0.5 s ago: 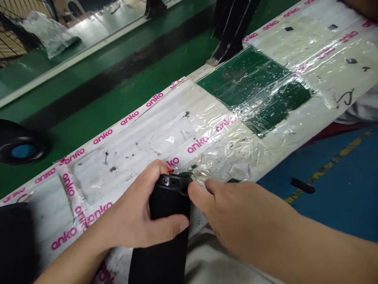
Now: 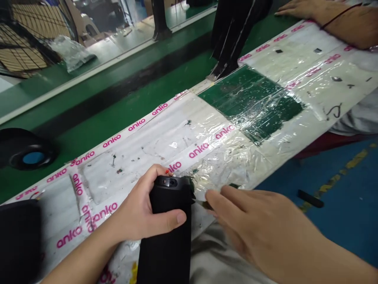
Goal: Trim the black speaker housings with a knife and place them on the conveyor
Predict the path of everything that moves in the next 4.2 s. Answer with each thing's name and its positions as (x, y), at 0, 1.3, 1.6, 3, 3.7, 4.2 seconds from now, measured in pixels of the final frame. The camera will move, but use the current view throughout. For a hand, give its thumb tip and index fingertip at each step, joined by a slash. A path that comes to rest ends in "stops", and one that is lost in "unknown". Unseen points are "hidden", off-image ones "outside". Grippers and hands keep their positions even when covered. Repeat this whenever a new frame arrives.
black speaker housing: (168, 233) (165, 234) (170, 235) (179, 233) (179, 227) (179, 227)
blue utility knife: (213, 208) hidden (267, 191) (209, 204) (203, 202) (206, 200)
left hand: (185, 214)/(168, 183) (182, 200)/(161, 186) (179, 213)/(172, 172) (192, 216)/(176, 195) (189, 216)/(177, 197) (193, 215)/(178, 195)

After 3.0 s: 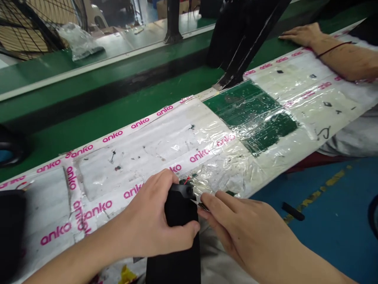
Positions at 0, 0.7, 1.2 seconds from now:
right hand: (208, 207)/(202, 207) (217, 220)/(201, 206) (221, 214)/(204, 204)

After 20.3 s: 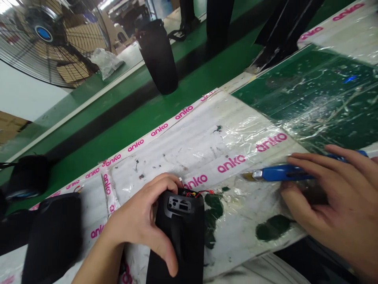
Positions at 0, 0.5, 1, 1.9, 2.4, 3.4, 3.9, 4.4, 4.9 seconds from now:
black speaker housing: (179, 238) (194, 248) (224, 266) (193, 277) (196, 279) (200, 275) outside (215, 279) (211, 281)
blue utility knife: (295, 171) (294, 171) (293, 174) (254, 276) (252, 273) (242, 255) (275, 273) outside outside
left hand: outside/(173, 199) (217, 279)/(202, 201) outside/(221, 218) outside/(200, 229) (219, 277)/(202, 236) (216, 272)/(200, 236) (213, 250)/(189, 230) outside/(203, 206) (228, 282)/(205, 245)
right hand: (283, 173)/(284, 166) (284, 177)/(284, 165) (283, 177)/(279, 165) outside/(230, 243) outside/(239, 249) outside/(242, 257) unknown

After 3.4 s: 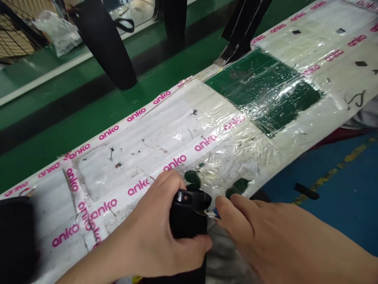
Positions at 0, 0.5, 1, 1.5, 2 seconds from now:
black speaker housing: (184, 239) (180, 254) (197, 236) (194, 240) (196, 237)
blue utility knife: (217, 214) (241, 218) (270, 222) (254, 225) (228, 214)
left hand: (198, 233)/(183, 205) (195, 214)/(172, 203) (225, 246)/(184, 179) (208, 236)/(187, 211) (208, 226)/(196, 208)

